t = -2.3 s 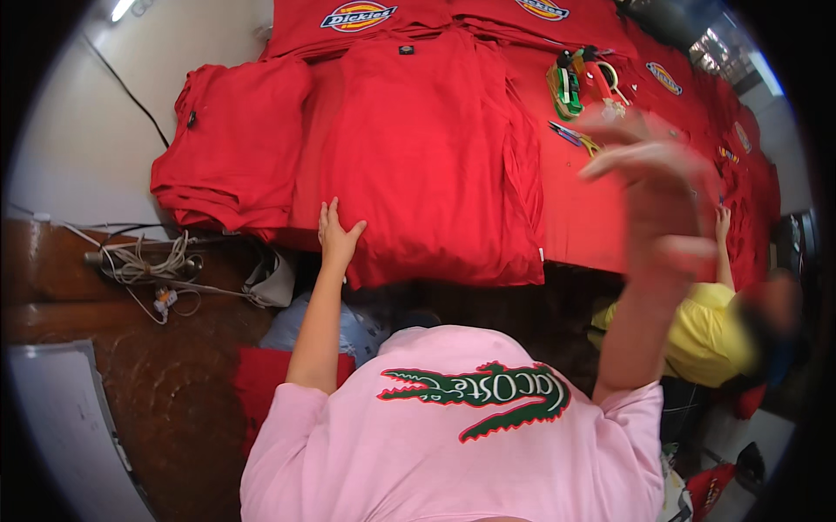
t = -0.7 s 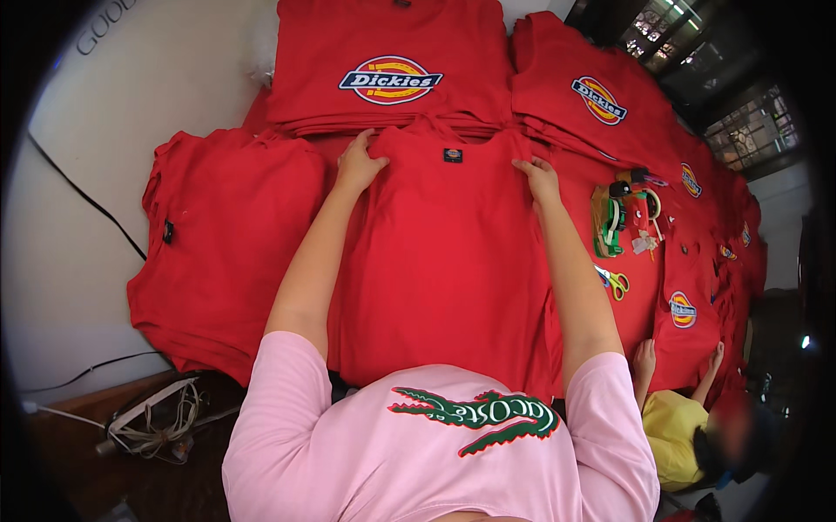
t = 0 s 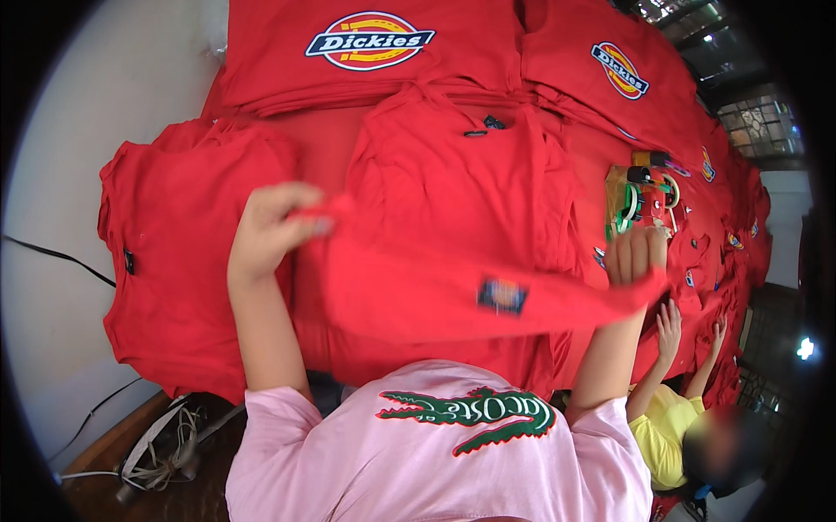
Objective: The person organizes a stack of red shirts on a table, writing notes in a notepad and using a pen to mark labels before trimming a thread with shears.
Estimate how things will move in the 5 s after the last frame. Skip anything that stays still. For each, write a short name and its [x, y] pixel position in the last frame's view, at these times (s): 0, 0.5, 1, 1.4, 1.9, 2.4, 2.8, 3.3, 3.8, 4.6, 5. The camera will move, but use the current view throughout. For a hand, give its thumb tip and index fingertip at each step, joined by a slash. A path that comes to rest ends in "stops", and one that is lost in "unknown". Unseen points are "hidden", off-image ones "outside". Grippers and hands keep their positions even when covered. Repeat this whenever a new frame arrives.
red sleeveless shirts (small bunch): [464, 307] [452, 244] [461, 253] [519, 295] [472, 266] [518, 494] outside outside outside [529, 427] [539, 445]
red sleeveless shirt: hidden hidden hidden hidden hidden [444, 218] [444, 218] [444, 218] [444, 218] [474, 232] [480, 241]
left hand: [323, 230]/[322, 214] [374, 135]/[369, 124] [380, 187]/[392, 158] [400, 215]/[401, 200] [391, 194]/[397, 171] outside outside outside outside [562, 190]/[543, 164] [503, 164]/[494, 162]
right hand: [650, 262]/[647, 265] [521, 140]/[526, 121] [540, 186]/[539, 166] [667, 335]/[634, 325] [567, 176]/[570, 157] [677, 478]/[674, 478] outside outside outside [574, 507]/[575, 496] [576, 507]/[581, 489]

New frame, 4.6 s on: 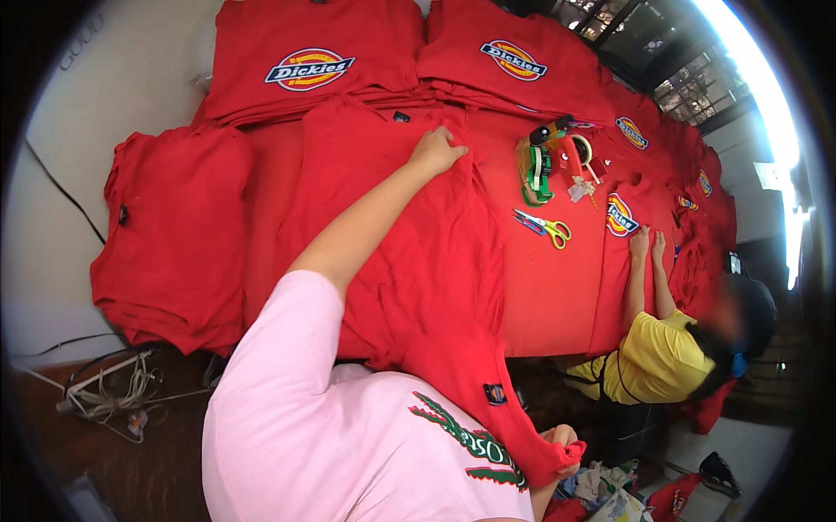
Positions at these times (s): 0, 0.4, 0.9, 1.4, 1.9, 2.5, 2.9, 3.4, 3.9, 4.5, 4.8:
red sleeveless shirts (small bunch): [470, 378] [480, 389] [438, 407] [499, 429] [437, 274] [356, 277] [340, 281] [357, 380] outside [514, 494] [500, 485]
red sleeveless shirt: [418, 235] [425, 243] [388, 231] [377, 232] [377, 232] [384, 248] [391, 264] [404, 294] [466, 511] [538, 436] [503, 443]
left hand: [467, 159]/[449, 143] [412, 145]/[407, 147] [325, 345]/[286, 308] [440, 443]/[440, 430] [432, 339]/[443, 288] [309, 317]/[301, 313] [300, 315]/[281, 306] [278, 403]/[265, 394] outside [501, 444]/[516, 424] [500, 495]/[527, 446]
right hand: [552, 476]/[550, 464] [549, 468]/[551, 448] [463, 462]/[456, 445] [654, 430]/[637, 413] [427, 143]/[413, 134] [286, 167]/[286, 160] [281, 185]/[276, 168] [544, 321]/[530, 295] outside [581, 497]/[597, 468] [516, 478]/[529, 453]

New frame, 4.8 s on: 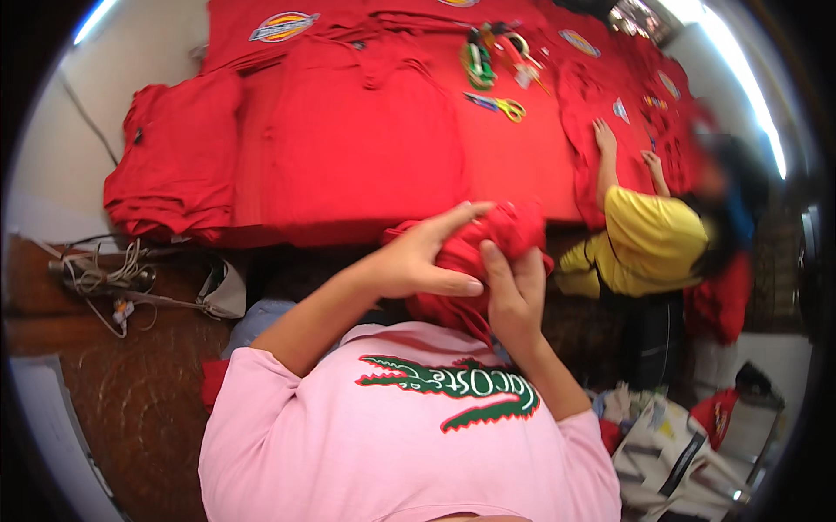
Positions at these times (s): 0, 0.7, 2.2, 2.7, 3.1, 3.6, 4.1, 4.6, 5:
red sleeveless shirts (small bunch): [470, 268] [432, 211] [364, 132] [356, 139] [334, 119] [340, 122] [360, 135] [316, 176] [262, 282]
red sleeveless shirt: [477, 254] [443, 208] hidden [349, 42] [344, 67] [356, 72] [357, 74] [319, 42] [423, 172]
left hand: [473, 278]/[488, 210] [392, 150]/[395, 122] [313, 71]/[313, 64] [313, 81]/[326, 69] [272, 98]/[291, 84] [274, 98]/[287, 85] [314, 117]/[321, 116] [260, 126]/[277, 126] [206, 166]/[225, 146]
right hand: [487, 251]/[491, 213] [516, 242]/[520, 226] [427, 58]/[425, 50] [422, 53]/[425, 57] [401, 67]/[401, 54] [402, 45]/[406, 38] [407, 54]/[408, 45] [501, 14]/[519, 12] [713, 262]/[712, 265]

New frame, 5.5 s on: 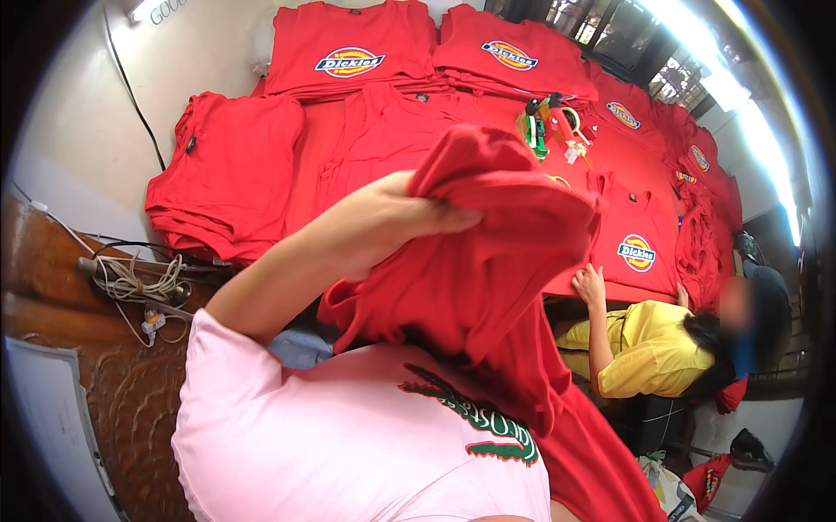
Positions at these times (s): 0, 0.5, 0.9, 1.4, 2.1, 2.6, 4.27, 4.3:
red sleeveless shirts (small bunch): [451, 254] [412, 193] [421, 197] [421, 197] [421, 197] [421, 197] hidden hidden
red sleeveless shirt: [575, 437] [614, 447] [601, 395] [572, 500] outside [601, 509] [661, 516] [664, 515]
left hand: [471, 206]/[481, 190] [383, 105]/[371, 100] [546, 353]/[587, 339] [542, 410]/[523, 430] [566, 473]/[539, 486] [556, 502]/[555, 511] [725, 446]/[725, 460] [723, 448]/[723, 461]
right hand: [690, 410]/[689, 396] [674, 440]/[677, 422] [641, 471]/[657, 454] outside outside outside outside outside

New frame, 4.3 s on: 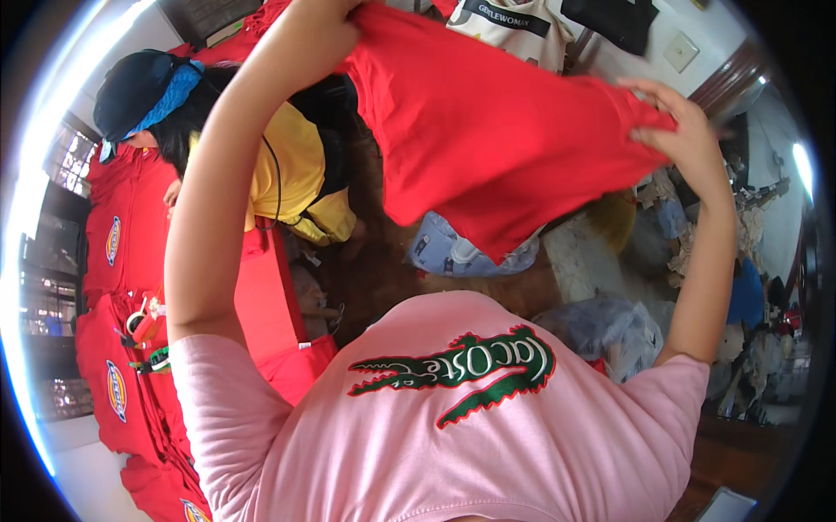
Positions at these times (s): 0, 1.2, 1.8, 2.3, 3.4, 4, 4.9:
red sleeveless shirt: [483, 130] [484, 206] [528, 132] [526, 158] [548, 197] [549, 135] [548, 151]
left hand: [359, 22]/[382, 6] [383, 166]/[388, 163] [451, 62]/[458, 56] [361, 102]/[355, 61] [559, 177]/[562, 160] [512, 127]/[505, 124] [558, 140]/[543, 110]
right hand: [656, 141]/[636, 91] [593, 204]/[595, 192] [688, 119]/[687, 107] [737, 216]/[740, 194] [595, 183]/[585, 168] [568, 114]/[593, 97] [558, 128]/[570, 111]

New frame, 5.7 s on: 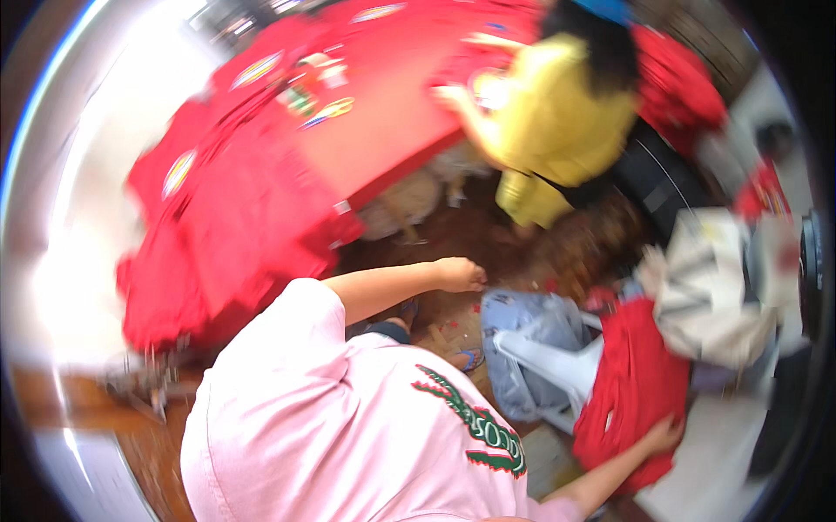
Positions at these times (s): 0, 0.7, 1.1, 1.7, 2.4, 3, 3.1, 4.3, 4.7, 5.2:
red sleeveless shirts (small bunch): [242, 222] [242, 222] [239, 223] [236, 221] [186, 214] [214, 225] [221, 222] [248, 227] [261, 233] [258, 221]
left hand: [474, 291]/[476, 282] [229, 260]/[220, 259] [223, 257]/[220, 262] [243, 259]/[234, 266] [112, 269]/[117, 258] [173, 289]/[182, 284] [190, 296]/[199, 292] [263, 308]/[265, 305] [258, 323]/[261, 322] [220, 274]/[211, 286]
right hand: [676, 410]/[683, 414] [292, 215]/[296, 212] [270, 164]/[276, 170] [273, 228]/[285, 227] [214, 78]/[218, 75] [267, 144]/[279, 144] [281, 175]/[291, 174] [295, 226]/[302, 224] [350, 229]/[353, 220] [302, 180]/[313, 177]

